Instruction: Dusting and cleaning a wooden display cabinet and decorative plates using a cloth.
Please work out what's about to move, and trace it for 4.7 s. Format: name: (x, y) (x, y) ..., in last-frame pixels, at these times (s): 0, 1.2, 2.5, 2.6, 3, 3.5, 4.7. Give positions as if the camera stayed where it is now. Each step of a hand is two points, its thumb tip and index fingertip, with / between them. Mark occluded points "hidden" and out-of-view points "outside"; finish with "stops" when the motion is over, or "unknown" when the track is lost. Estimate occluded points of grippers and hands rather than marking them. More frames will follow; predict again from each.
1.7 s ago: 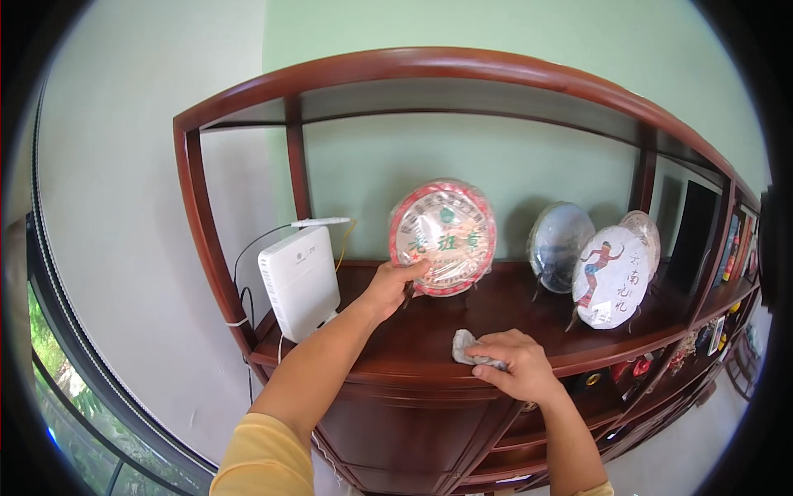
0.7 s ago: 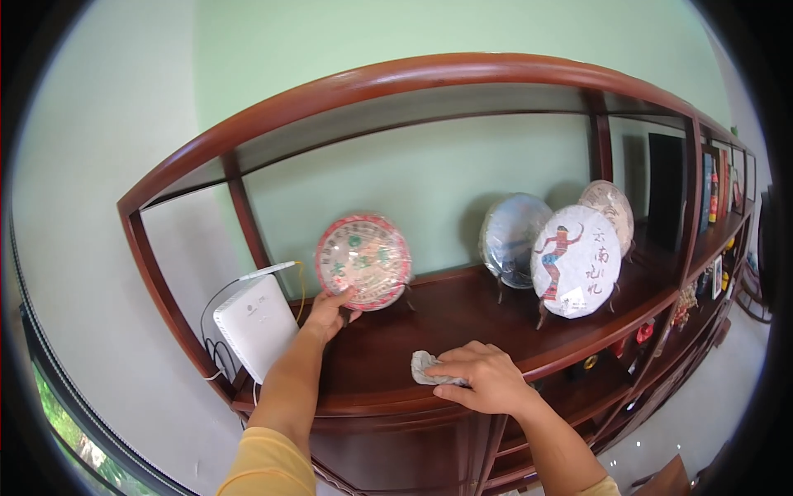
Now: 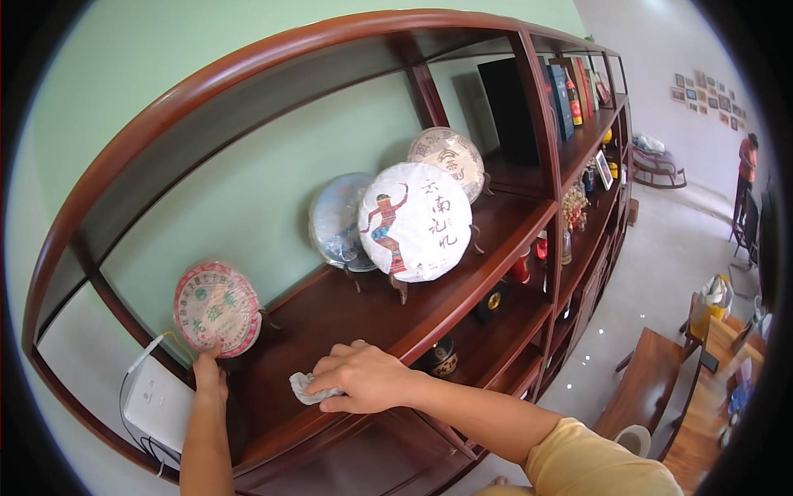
white dancer tea cake with stand: (415, 222) (418, 222) (288, 297) (291, 297) (300, 285) stops
gray cleaning cloth: (310, 388) (334, 393) (413, 297) (422, 285) stops
left hand: (219, 344)/(213, 343) (409, 266)/(403, 254) (282, 347)/(278, 334) (285, 344)/(280, 330) (261, 327)/(268, 329) (242, 367)/(239, 366) (308, 342)/(297, 338)
right hand: (329, 406)/(317, 390) (333, 404)/(327, 388) (430, 306)/(423, 299) (438, 293)/(432, 286) (437, 288)/(433, 281) stops

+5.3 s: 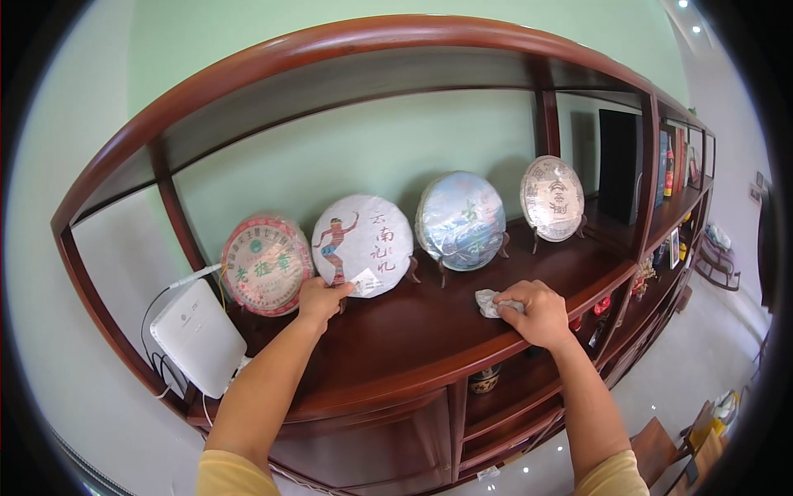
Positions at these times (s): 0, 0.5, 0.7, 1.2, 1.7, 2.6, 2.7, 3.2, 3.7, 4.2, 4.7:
white dancer tea cake with stand: (363, 246) (362, 242) (363, 241) (362, 240) (323, 221) stops
blue tea cake with stand: (461, 221) (461, 221) (461, 221) (461, 221) (461, 221) (463, 221) (466, 221) (375, 273) (351, 297) (347, 308) (353, 304)
gray cleaning cloth: (492, 304) (490, 304) (490, 304) (488, 305) (487, 304) (489, 304) (488, 304) (492, 301) (408, 266) (326, 243) (320, 235)
left hand: (350, 287)/(342, 290) (384, 304)/(371, 291) (380, 302)/(368, 288) (406, 279)/(413, 263) (432, 255)/(415, 234) (457, 252)/(455, 242) (459, 254)/(457, 244) (364, 325)/(367, 298) (344, 338)/(346, 315) (347, 340)/(350, 320) (347, 343)/(350, 321)
right hand: (503, 309)/(502, 302) (503, 310)/(501, 305) (503, 309)/(500, 304) (503, 310)/(500, 304) (502, 311)/(500, 304) (502, 312)/(500, 303) (503, 314)/(499, 302) (508, 310)/(501, 298) (433, 296)/(417, 279) (369, 254)/(347, 226) (324, 248)/(322, 235)

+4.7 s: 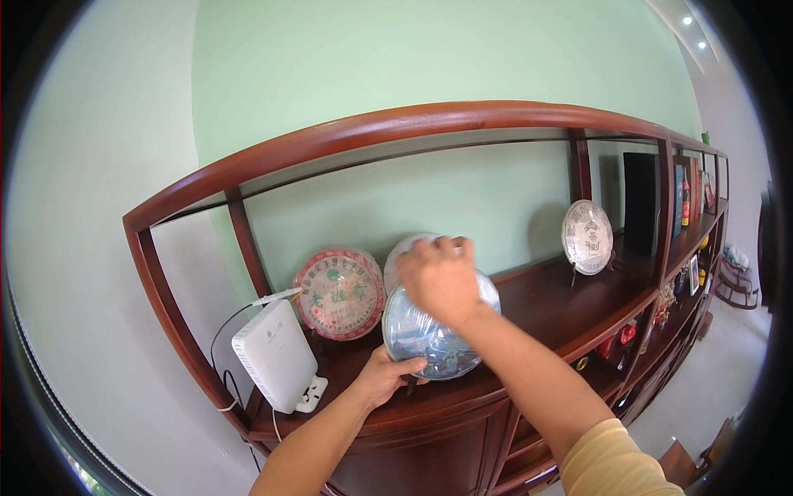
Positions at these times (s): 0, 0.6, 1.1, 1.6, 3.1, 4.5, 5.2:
gray cleaning cloth: (409, 267) (512, 336) (434, 331) (418, 374) (505, 314) (486, 287) (486, 289)
left hand: (426, 361)/(426, 343) (427, 362)/(425, 340) (423, 351)/(426, 338) (393, 330)/(419, 335) (407, 343)/(416, 340) (399, 350)/(406, 344) (396, 351)/(401, 342)
right hand: (413, 277)/(410, 267) (505, 313)/(509, 301) (469, 354)/(452, 337) (450, 378)/(424, 372) (499, 302)/(489, 286) (498, 282)/(491, 273) (501, 294)/(497, 285)

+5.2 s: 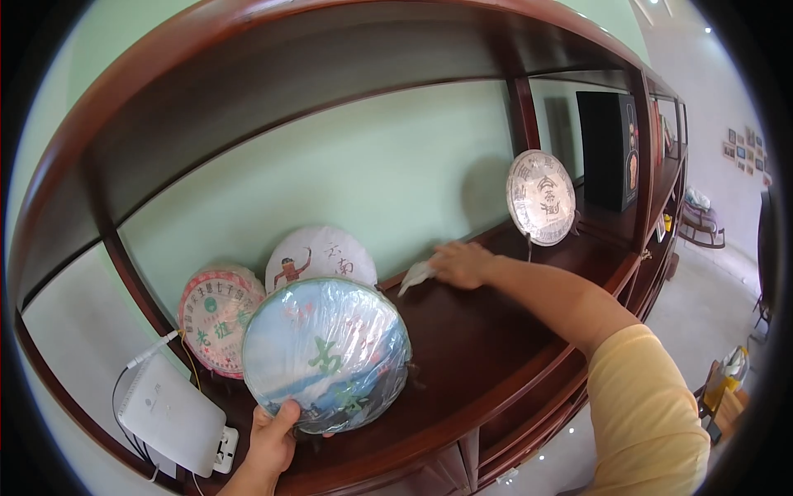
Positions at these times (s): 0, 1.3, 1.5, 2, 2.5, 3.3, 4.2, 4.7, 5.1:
blue tea cake with stand: (326, 355) (331, 348) (319, 351) (318, 346) (319, 346) (321, 347) (321, 347) (317, 347) (366, 332)
gray cleaning cloth: (418, 275) (449, 323) (476, 337) (481, 357) (519, 341) (424, 269) (473, 240) (474, 298) (543, 298)
left hand: (291, 403)/(304, 382) (298, 386)/(318, 378) (291, 387)/(310, 379) (296, 381)/(312, 374) (299, 384)/(311, 373) (299, 388)/(314, 380) (302, 395)/(317, 383) (307, 401)/(314, 382) (346, 388)/(345, 361)
right hand: (437, 281)/(431, 267) (454, 328)/(452, 309) (483, 348)/(467, 331) (485, 371)/(466, 364) (524, 351)/(517, 337) (425, 277)/(424, 267) (460, 256)/(483, 228) (473, 322)/(468, 291) (549, 298)/(537, 286)

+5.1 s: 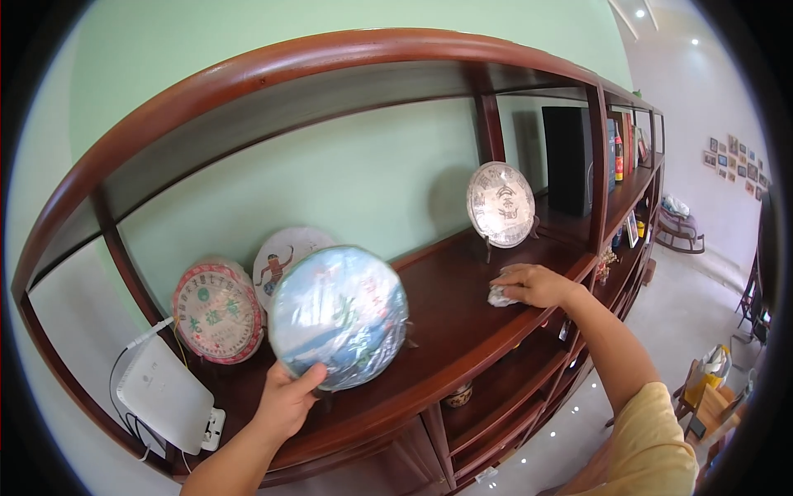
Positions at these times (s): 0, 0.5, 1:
blue tea cake with stand: (337, 317) (407, 248) (401, 240)
left hand: (320, 364)/(320, 343) (401, 276)/(397, 267) (390, 264)/(385, 253)
right hand: (505, 294)/(495, 283) (516, 280)/(510, 270) (516, 281)/(509, 271)

